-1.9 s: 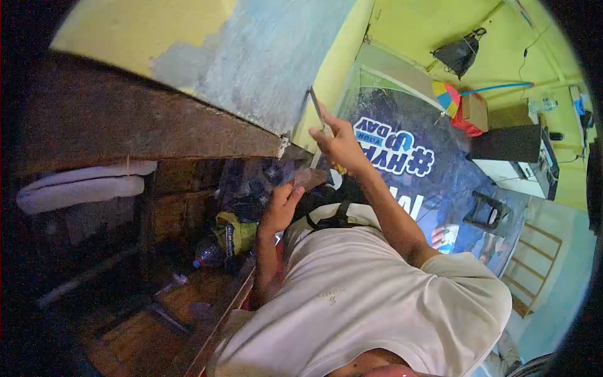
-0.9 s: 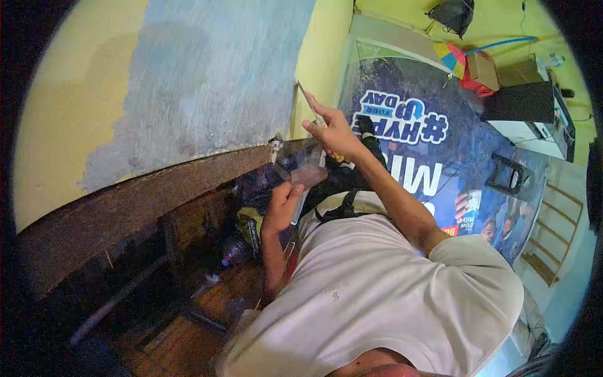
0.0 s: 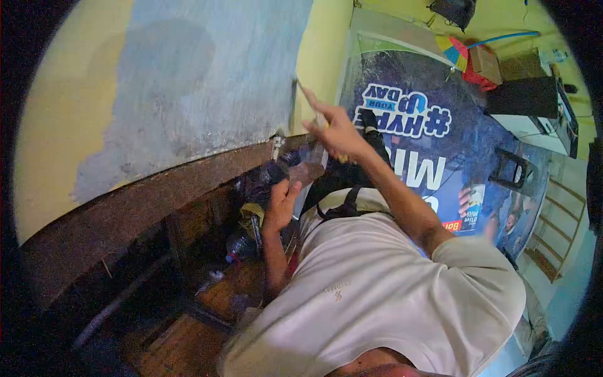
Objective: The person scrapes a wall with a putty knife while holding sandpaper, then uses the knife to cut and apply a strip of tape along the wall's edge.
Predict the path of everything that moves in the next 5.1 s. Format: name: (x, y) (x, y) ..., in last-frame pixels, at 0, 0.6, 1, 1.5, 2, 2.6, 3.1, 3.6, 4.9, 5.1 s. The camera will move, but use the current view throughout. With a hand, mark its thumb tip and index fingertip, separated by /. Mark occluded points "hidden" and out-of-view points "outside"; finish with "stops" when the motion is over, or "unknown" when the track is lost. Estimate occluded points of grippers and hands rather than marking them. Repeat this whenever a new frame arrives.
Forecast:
putty knife with yellow handle: (319, 118) (316, 127) (318, 117) (320, 109) (320, 110) (316, 120) (320, 118) (325, 131) (320, 143) (321, 126)
brown piece of sandpaper: (305, 173) (302, 171) (299, 170) (301, 168) (305, 163) (302, 167) (332, 181) (344, 185) (316, 198) (314, 198)
left hand: (298, 181)/(294, 191) (296, 178)/(293, 188) (294, 180)/(294, 185) (294, 180)/(296, 185) (298, 176)/(295, 185) (298, 179)/(303, 180) (335, 187)/(332, 180) (344, 196)/(347, 199) (316, 209)/(314, 211) (312, 209)/(308, 204)
right hand: (304, 129)/(305, 96) (302, 129)/(305, 94) (303, 126)/(305, 96) (305, 116)/(307, 90) (306, 127)/(308, 99) (302, 127)/(304, 94) (306, 123)/(305, 88) (311, 137)/(303, 104) (310, 139)/(305, 106) (310, 132)/(306, 97)

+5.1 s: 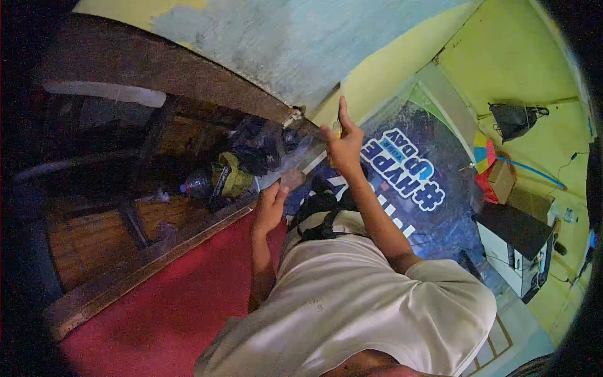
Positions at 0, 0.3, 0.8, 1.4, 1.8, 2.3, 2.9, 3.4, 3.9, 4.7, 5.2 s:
putty knife with yellow handle: (338, 127) (337, 132) (344, 121) (346, 122) (353, 113) (352, 113) (348, 118) (333, 141) (335, 126) (342, 119) (345, 118)
brown piece of sandpaper: (292, 180) (296, 178) (301, 175) (307, 172) (309, 176) (310, 175) (311, 169) (306, 170) (300, 169) (300, 164) (303, 162)
left hand: (285, 187)/(284, 181) (290, 187)/(289, 188) (295, 181)/(292, 186) (300, 180)/(298, 185) (302, 184)/(299, 188) (302, 185)/(303, 182) (305, 176)/(305, 176) (299, 178)/(294, 185) (293, 174)/(291, 174) (292, 173)/(292, 169) (294, 171)/(295, 165)
right hand: (327, 126)/(344, 98) (329, 128)/(342, 96) (336, 126)/(348, 94) (337, 124)/(348, 93) (341, 114)/(357, 86) (338, 118)/(354, 87) (335, 119)/(349, 88) (328, 138)/(336, 106) (323, 127)/(342, 102) (329, 120)/(345, 94) (330, 115)/(347, 92)

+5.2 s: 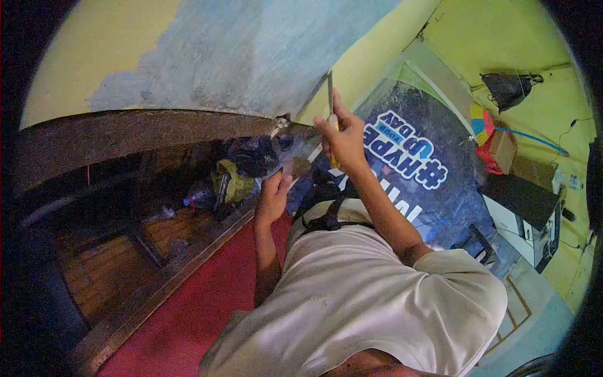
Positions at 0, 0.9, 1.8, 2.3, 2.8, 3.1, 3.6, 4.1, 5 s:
putty knife with yellow handle: (333, 119) (336, 115) (337, 116) (336, 119) (341, 111) (341, 109) (343, 107) (342, 111) (346, 104)
left hand: (289, 178)/(290, 171) (289, 176)/(290, 172) (289, 179)/(289, 179) (288, 182)/(285, 190) (292, 184)/(290, 187) (294, 186)/(295, 183) (290, 186)/(291, 179) (290, 182)/(291, 179) (291, 179)/(290, 185)
right hand: (316, 119)/(331, 90) (321, 114)/(337, 83) (320, 120)/(334, 86) (320, 120)/(334, 87) (322, 113)/(338, 79) (324, 110)/(340, 78) (325, 114)/(340, 79) (324, 114)/(337, 81) (328, 110)/(342, 77)

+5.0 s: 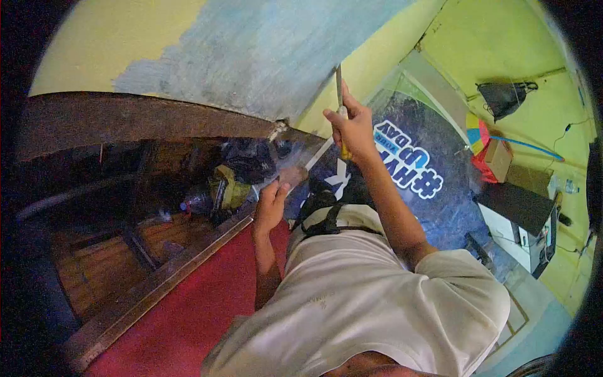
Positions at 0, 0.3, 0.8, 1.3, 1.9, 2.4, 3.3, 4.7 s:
left hand: (288, 182)/(287, 187) (286, 184)/(286, 179) (286, 182)/(283, 187) (285, 182)/(281, 189) (288, 177)/(285, 184) (288, 183)/(292, 176) (288, 181)/(291, 174) (290, 178)/(292, 169)

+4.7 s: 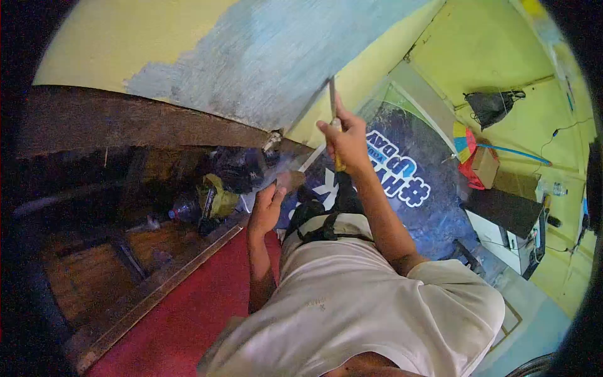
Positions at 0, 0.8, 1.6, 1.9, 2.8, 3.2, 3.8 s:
putty knife with yellow handle: (335, 123) (345, 113) (340, 117) (341, 119) (339, 123) (338, 120) (351, 122)
brown piece of sandpaper: (290, 180) (291, 180) (286, 184) (281, 190) (291, 183) (293, 188) (317, 173)
left hand: (283, 187)/(286, 179) (286, 188)/(286, 185) (279, 193)/(280, 189) (273, 201)/(273, 200) (286, 192)/(286, 191) (288, 197)/(287, 198) (311, 182)/(312, 177)
right hand: (319, 126)/(333, 93) (328, 117)/(339, 86) (322, 121)/(336, 90) (323, 123)/(334, 92) (325, 129)/(333, 96) (325, 120)/(338, 90) (336, 133)/(339, 96)

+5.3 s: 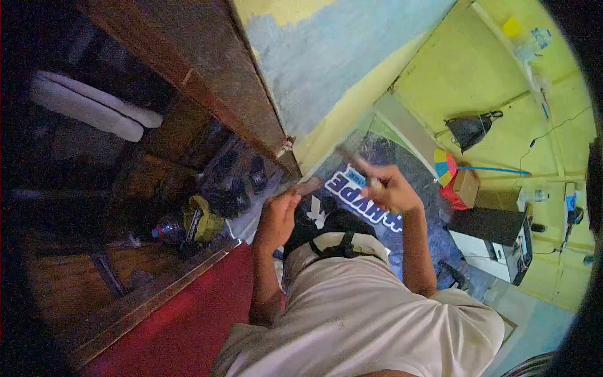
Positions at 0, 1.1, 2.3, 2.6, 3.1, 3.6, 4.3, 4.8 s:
putty knife with yellow handle: (369, 177) (344, 135) (350, 129) (347, 133) (352, 123) stops
brown piece of sandpaper: (305, 187) (296, 179) (301, 173) (298, 178) (294, 179) (290, 178) (293, 185) (292, 184)
left hand: (297, 198)/(297, 192) (288, 187)/(286, 186) (292, 182)/(293, 180) (291, 185)/(291, 184) (286, 188)/(285, 191) (283, 184)/(286, 182) (284, 191)/(282, 195) (283, 189)/(281, 193)
right hand: (363, 194)/(355, 162) (332, 138)/(344, 111) (335, 130)/(348, 104) (334, 132)/(346, 105) (337, 125)/(351, 102) stops

